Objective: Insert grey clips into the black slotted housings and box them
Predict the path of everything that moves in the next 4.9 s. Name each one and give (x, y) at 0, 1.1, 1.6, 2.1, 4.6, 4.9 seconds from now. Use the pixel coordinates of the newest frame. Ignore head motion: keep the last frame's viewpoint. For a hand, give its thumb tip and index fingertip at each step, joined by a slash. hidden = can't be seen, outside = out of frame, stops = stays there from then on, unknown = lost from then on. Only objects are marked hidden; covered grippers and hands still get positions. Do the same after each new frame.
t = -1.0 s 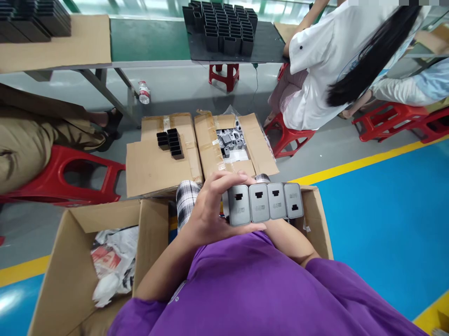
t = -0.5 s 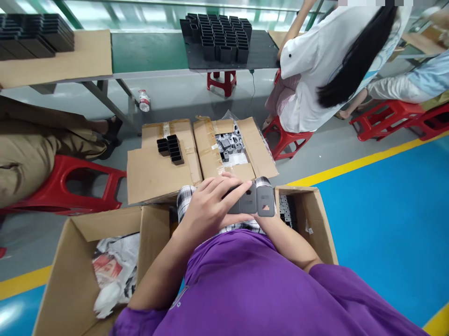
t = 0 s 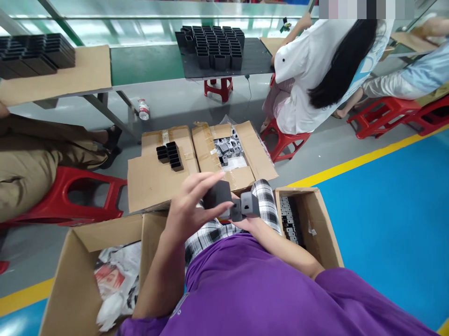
bunch of three dark slotted housings: (222, 198) hidden hidden (247, 192) hidden (277, 191)
single dark slotted housing: (249, 204) hidden hidden (284, 208) (288, 219) (288, 219)

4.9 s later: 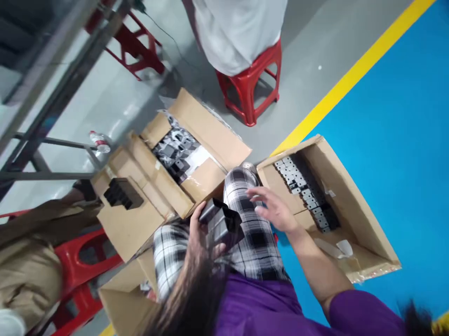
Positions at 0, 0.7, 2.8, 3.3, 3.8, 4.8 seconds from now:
bunch of three dark slotted housings: (221, 223) (227, 274) hidden hidden outside outside
left hand: (222, 251)/(200, 209) (230, 305)/(217, 252) unknown
right hand: (256, 208)/(250, 190) (235, 287)/(230, 247) unknown

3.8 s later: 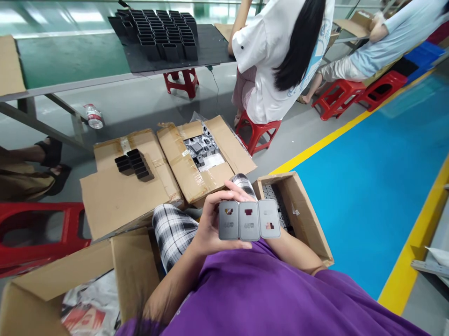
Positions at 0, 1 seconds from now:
bunch of three dark slotted housings: (249, 220) (221, 201)
left hand: (251, 254)/(232, 199) (192, 199)/(224, 184)
right hand: (235, 197)/(219, 187) (230, 223)/(230, 169)

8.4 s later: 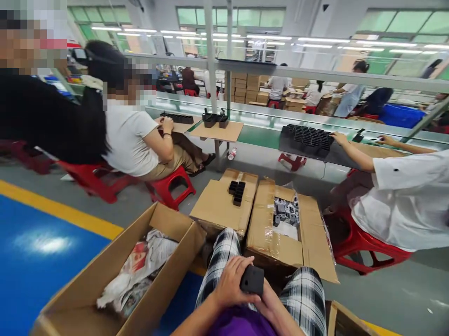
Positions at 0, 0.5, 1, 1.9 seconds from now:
bunch of three dark slotted housings: (252, 280) (242, 276) (236, 236) (230, 196)
left hand: (260, 305)/(254, 260) (248, 287)/(242, 269) (234, 278)/(226, 257) (223, 268)/(225, 253)

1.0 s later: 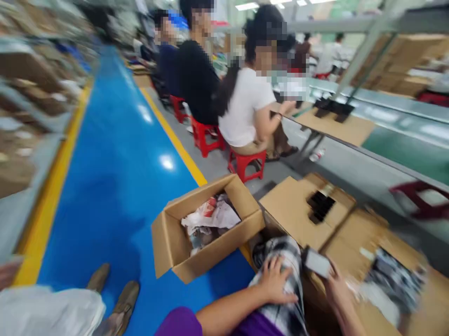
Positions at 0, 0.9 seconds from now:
bunch of three dark slotted housings: (316, 264) (318, 210)
left hand: (302, 312)/(295, 276) (289, 284)/(294, 269)

